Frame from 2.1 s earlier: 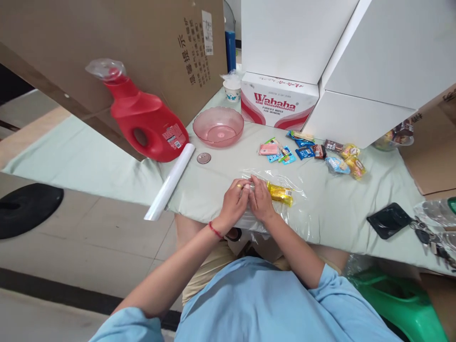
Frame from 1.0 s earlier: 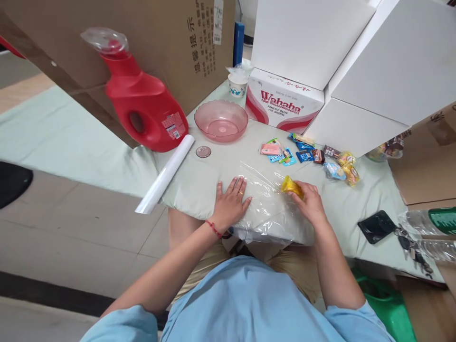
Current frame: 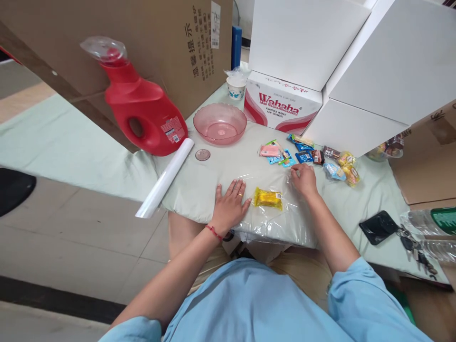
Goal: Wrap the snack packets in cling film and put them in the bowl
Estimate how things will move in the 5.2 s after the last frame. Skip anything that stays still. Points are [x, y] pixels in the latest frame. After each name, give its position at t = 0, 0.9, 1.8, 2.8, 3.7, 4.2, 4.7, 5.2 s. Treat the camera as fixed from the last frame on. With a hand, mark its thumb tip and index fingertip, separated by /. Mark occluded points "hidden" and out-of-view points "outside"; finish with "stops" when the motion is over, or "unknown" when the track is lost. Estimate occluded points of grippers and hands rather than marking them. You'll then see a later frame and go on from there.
yellow snack packet: [268, 199] [268, 200] [269, 199] [269, 199] [269, 199] [258, 194] [258, 187] [267, 196]
clear cling film sheet: [271, 207] [268, 206] [266, 206] [268, 194] [271, 193] [263, 190] [261, 184] [264, 190]
right hand: [290, 170]/[288, 170] [274, 207]/[270, 193] [297, 219]/[290, 219] [292, 193]/[293, 199] [305, 197]/[304, 198] [263, 200]/[256, 194] [266, 200]/[257, 194] [266, 176]/[264, 169]

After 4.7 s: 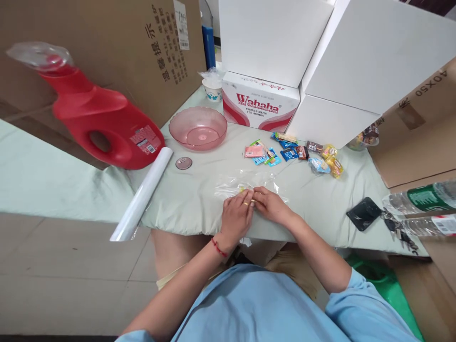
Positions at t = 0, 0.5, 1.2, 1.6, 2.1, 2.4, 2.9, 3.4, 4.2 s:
yellow snack packet: [246, 190] [256, 198] [257, 199] [249, 199] [251, 199] [249, 198] [249, 197] [255, 198] [256, 198]
clear cling film sheet: [248, 187] [253, 192] [253, 195] [245, 194] [253, 198] [251, 198] [252, 197] [259, 198] [259, 199]
left hand: [252, 206]/[256, 195] [252, 205]/[256, 193] [251, 204]/[255, 194] [244, 207]/[252, 197] [246, 186]/[230, 177] [226, 183]/[225, 186] [237, 194]/[231, 190] [248, 196]/[246, 196] [256, 209]/[259, 192]
right hand: [254, 203]/[245, 198] [253, 178]/[251, 170] [253, 191]/[250, 191] [258, 208]/[247, 194] [257, 210]/[241, 199] [258, 210]/[242, 198] [254, 215]/[243, 202] [256, 215]/[245, 204] [271, 202]/[273, 205]

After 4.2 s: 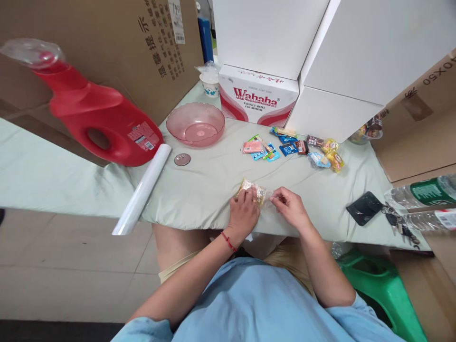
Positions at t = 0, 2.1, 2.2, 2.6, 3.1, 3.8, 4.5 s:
yellow snack packet: [254, 193] [336, 181] [330, 176] [332, 173] [332, 173] [299, 182] [256, 194]
clear cling film sheet: [256, 194] [336, 181] [330, 176] [332, 173] [332, 173] [295, 183] [253, 194]
pink translucent bowl: [195, 124] [195, 124] [195, 124] [195, 124] [201, 136] [264, 197] [263, 195]
left hand: [254, 204]/[257, 187] [221, 201]/[222, 200] [210, 202]/[211, 203] [210, 184]/[207, 175] [211, 156]/[209, 158] [255, 231]/[261, 225] [220, 207]/[219, 203]
right hand: [269, 197]/[271, 200] [344, 173]/[346, 180] [338, 168]/[341, 173] [321, 192]/[322, 187] [309, 201]/[303, 198] unknown

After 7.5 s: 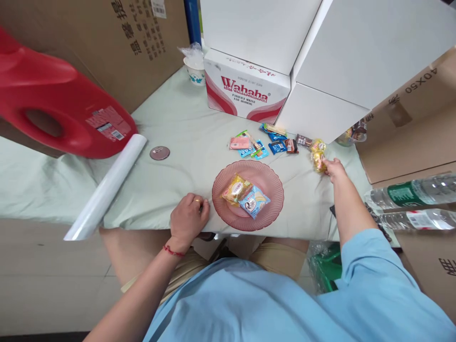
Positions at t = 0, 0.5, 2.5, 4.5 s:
yellow snack packet: [319, 161] [306, 164] [259, 183] [259, 183]
yellow snack packet: [318, 146] [318, 146] hidden [238, 211]
right hand: [319, 153]/[318, 157] [306, 162]/[309, 158] unknown

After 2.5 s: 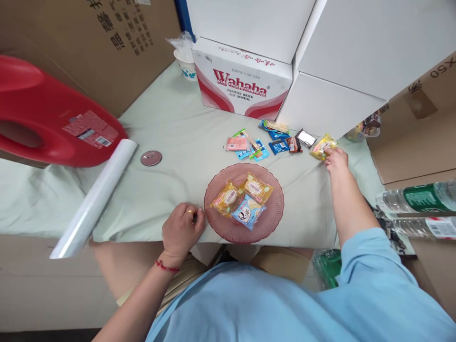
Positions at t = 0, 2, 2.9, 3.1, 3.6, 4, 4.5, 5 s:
yellow snack packet: [227, 199] [227, 199] [227, 199] [227, 199] [227, 199] [264, 191] [318, 151] [316, 145]
pink translucent bowl: [244, 202] [244, 202] [244, 202] [244, 202] [243, 204] [284, 197] [333, 156] [331, 151]
light blue snack packet: [248, 212] [248, 212] [248, 212] [248, 212] [248, 212] [286, 201] [307, 177] [325, 158]
yellow snack packet: [257, 189] [257, 189] [257, 189] [257, 189] [257, 189] [296, 190] hidden hidden
yellow snack packet: hidden [234, 222] [234, 222] [234, 222] [234, 222] [274, 211] [337, 165] [339, 160]
brown snack packet: [306, 139] hidden [240, 180] [235, 179] [234, 183] [279, 178] [339, 149] [337, 143]
left hand: [199, 209]/[196, 218] [200, 210]/[198, 219] [200, 211]/[201, 218] [200, 211]/[201, 218] [200, 211]/[200, 218] [200, 209]/[198, 217] [200, 210]/[199, 216] [193, 215]/[198, 218]

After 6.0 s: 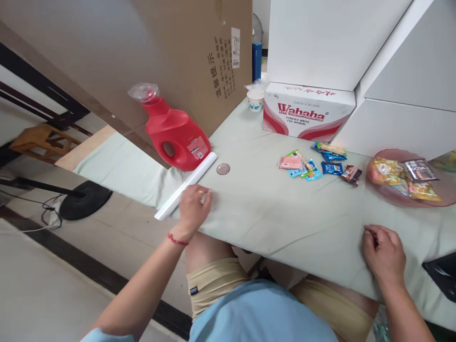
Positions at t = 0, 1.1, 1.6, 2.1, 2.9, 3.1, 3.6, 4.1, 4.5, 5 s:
white paper cup: [256, 101] [252, 105] [295, 181] [318, 220] [308, 228] [304, 221] [301, 218] [300, 218] [323, 245] outside
crumpled plastic wad: [256, 88] [247, 95] [287, 177] [309, 214] [327, 228] [370, 194] [345, 145] [358, 152] stops
left hand: [208, 189]/[208, 191] [249, 107]/[250, 109] [271, 194]/[283, 195] [294, 233]/[310, 230] [287, 234]/[300, 223] [286, 237]/[300, 231] [285, 233]/[296, 229] [283, 234]/[294, 234] [298, 253]/[314, 255] [271, 222]/[274, 220]

